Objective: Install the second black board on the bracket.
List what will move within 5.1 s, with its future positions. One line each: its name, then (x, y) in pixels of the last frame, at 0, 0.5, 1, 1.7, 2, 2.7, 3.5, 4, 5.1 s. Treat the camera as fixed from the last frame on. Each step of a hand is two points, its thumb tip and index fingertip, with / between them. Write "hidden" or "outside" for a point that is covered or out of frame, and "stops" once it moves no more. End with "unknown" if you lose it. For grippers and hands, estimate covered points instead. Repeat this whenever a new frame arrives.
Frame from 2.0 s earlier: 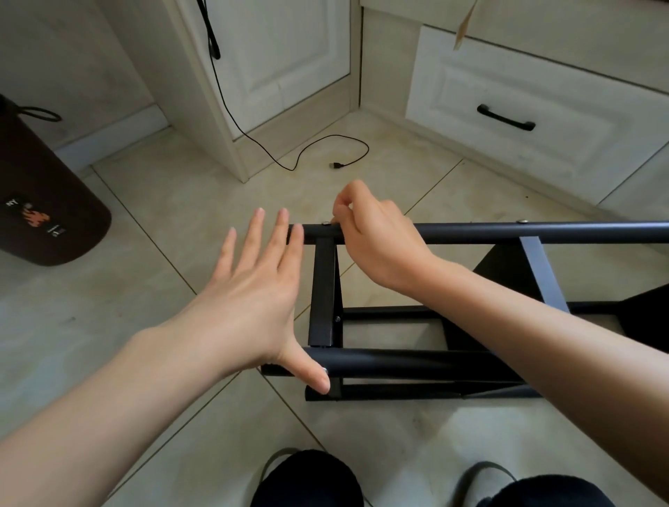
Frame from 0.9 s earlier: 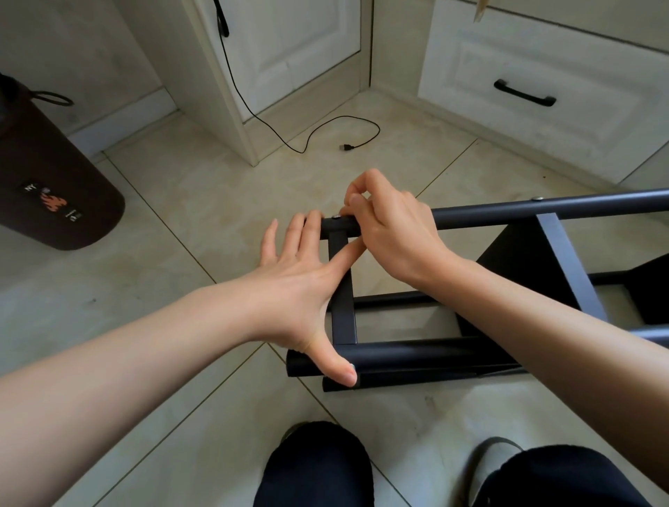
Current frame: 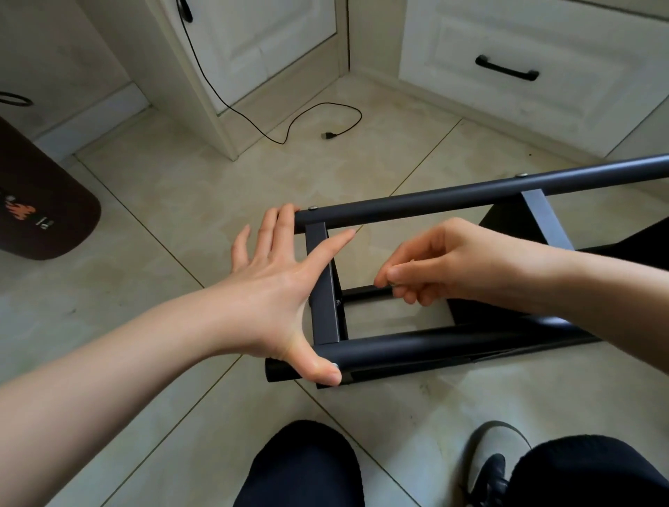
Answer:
right hand: (385, 279)/(378, 286) (380, 284)/(366, 298) (335, 327)/(329, 330) (329, 327)/(327, 337) (335, 331)/(324, 336) (333, 328)/(327, 331) (339, 333)/(333, 335) (327, 335)/(339, 349) (336, 341)/(344, 353)

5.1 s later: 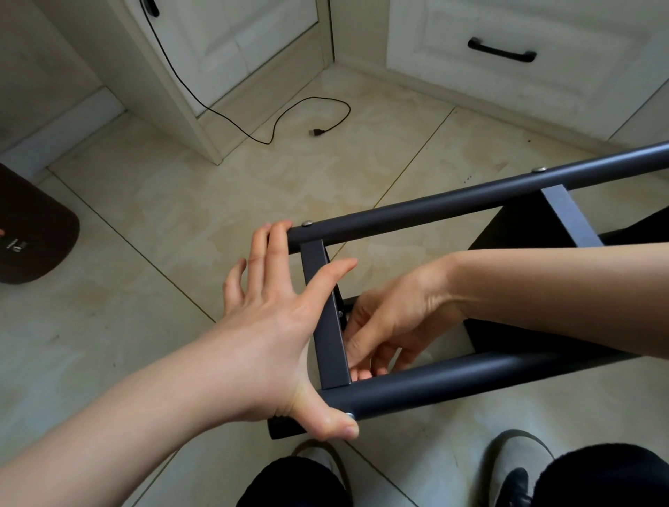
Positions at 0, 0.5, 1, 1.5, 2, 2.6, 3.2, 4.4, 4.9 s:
black three-tier shelf rack: (533, 277) (530, 276) (531, 276) (533, 276) (533, 277) (532, 277) (528, 280) (577, 285) outside
left hand: (350, 439)/(354, 247) (349, 440)/(355, 247) (352, 440)/(354, 246) (352, 439)/(356, 247) (349, 441)/(356, 247) (349, 441)/(356, 247) (352, 440)/(355, 249) (359, 396)/(320, 374) (323, 328)/(241, 263)
right hand: (339, 370)/(349, 383) (332, 362)/(350, 379) (344, 366)/(345, 379) (347, 371)/(349, 382) (333, 365)/(351, 382) (343, 368)/(350, 380) (337, 365)/(346, 378) (381, 380)/(381, 350) (375, 306)/(394, 303)

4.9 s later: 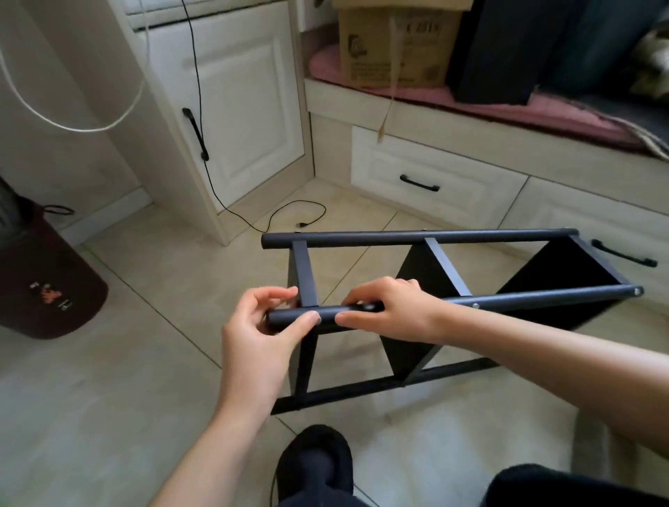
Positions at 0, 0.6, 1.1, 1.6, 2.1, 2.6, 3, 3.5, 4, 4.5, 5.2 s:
black three-tier shelf rack: (426, 308) (453, 291) (638, 364) outside outside outside outside outside outside outside outside
translucent gray plastic bin: (604, 447) (604, 447) (604, 447) (604, 447) (604, 447) (604, 447) (604, 447) (604, 447) (604, 447) (604, 447) outside
left hand: (314, 319)/(289, 294) (395, 195)/(347, 119) outside/(666, 131) outside outside (586, 281)/(546, 236) (578, 276)/(588, 272) outside outside outside outside
right hand: (332, 310)/(341, 315) (496, 116)/(450, 169) outside outside outside outside outside outside outside (651, 480)/(657, 497) outside

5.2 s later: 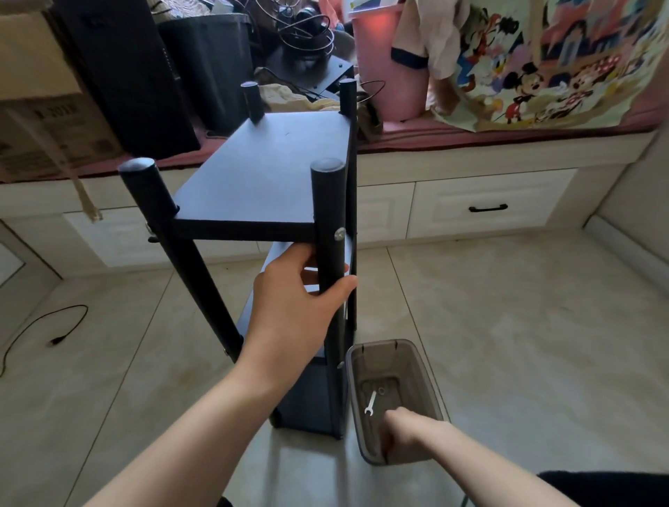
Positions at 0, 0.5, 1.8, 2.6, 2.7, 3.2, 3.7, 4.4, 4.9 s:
black three-tier shelf rack: (295, 298) (296, 294) (324, 279) (324, 280) (324, 278) (313, 284) (285, 310) (242, 306) (244, 319)
small silver wrench: (371, 404) (371, 404) (376, 416) (381, 364) (382, 355) (388, 303) (362, 262) (255, 179) (245, 163)
translucent gray plastic bin: (395, 401) (396, 403) (398, 398) (417, 385) (409, 382) stops
left hand: (359, 270)/(350, 261) (356, 309)/(348, 287) (354, 328)/(356, 320) (351, 332)/(351, 329) (356, 324)/(350, 323) (353, 290)/(346, 279) (305, 299)/(311, 281) (209, 200)/(200, 188) (211, 191)/(207, 173)
right hand: (386, 456)/(390, 451) (380, 414)/(376, 409) (372, 400)/(369, 397) (396, 376)/(394, 381) (394, 363)/(396, 368) (399, 307)/(399, 307) (369, 266)/(353, 264) (272, 200)/(257, 213) (266, 182)/(253, 197)

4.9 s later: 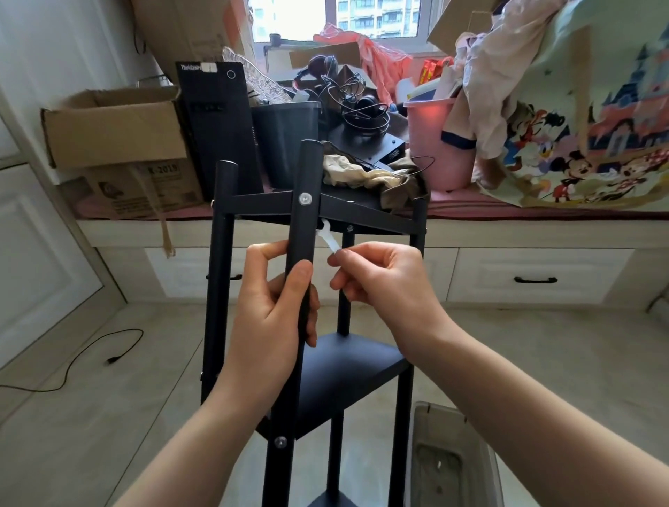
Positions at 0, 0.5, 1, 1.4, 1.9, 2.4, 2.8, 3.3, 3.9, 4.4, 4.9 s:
black three-tier shelf rack: (319, 371) (330, 369) (334, 367) (338, 368) (336, 371) (332, 369) (324, 370) (304, 374) (274, 359) (265, 364) (262, 360)
small silver wrench: (330, 239) (337, 235) (338, 228) (342, 227) (344, 228) (332, 227) (323, 226) (304, 233) (271, 228) (252, 228) (252, 229)
left hand: (306, 261)/(306, 248) (319, 260)/(315, 244) (325, 260)/(317, 237) (333, 264)/(322, 236) (336, 265)/(324, 239) (332, 267)/(318, 239) (318, 265)/(305, 239) (299, 272)/(280, 242) (245, 267)/(231, 231) (240, 267)/(229, 235) (234, 271)/(224, 241)
right hand: (341, 253)/(330, 264) (345, 249)/(332, 259) (340, 233)/(330, 240) (345, 233)/(337, 236) (348, 236)/(340, 243) (331, 238)/(326, 242) (322, 237)/(317, 241) (315, 241)/(306, 243) (282, 241)/(274, 244) (255, 242)/(254, 241) (236, 257)/(232, 239)

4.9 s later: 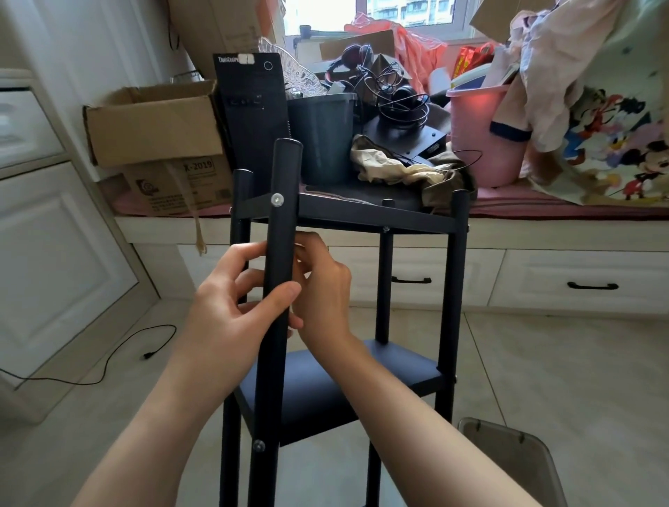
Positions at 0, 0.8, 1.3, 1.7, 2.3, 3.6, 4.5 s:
black three-tier shelf rack: (329, 385) (327, 393) (330, 393) (325, 386) (317, 392) (339, 391) (338, 410)
small silver wrench: (308, 232) (307, 233) (295, 229) (295, 232) (296, 236) hidden (455, 302)
left hand: (295, 281)/(284, 246) (286, 282)/(275, 248) (287, 285)/(279, 248) (287, 284)/(278, 249) (273, 287)/(265, 256) (283, 299)/(276, 258) (257, 299)/(248, 257)
right hand: (287, 261)/(283, 242) (313, 244)/(309, 259) (299, 242)/(291, 243) (288, 237)/(278, 232) (301, 250)/(296, 263) (281, 238)/(269, 238) (455, 318)/(450, 325)

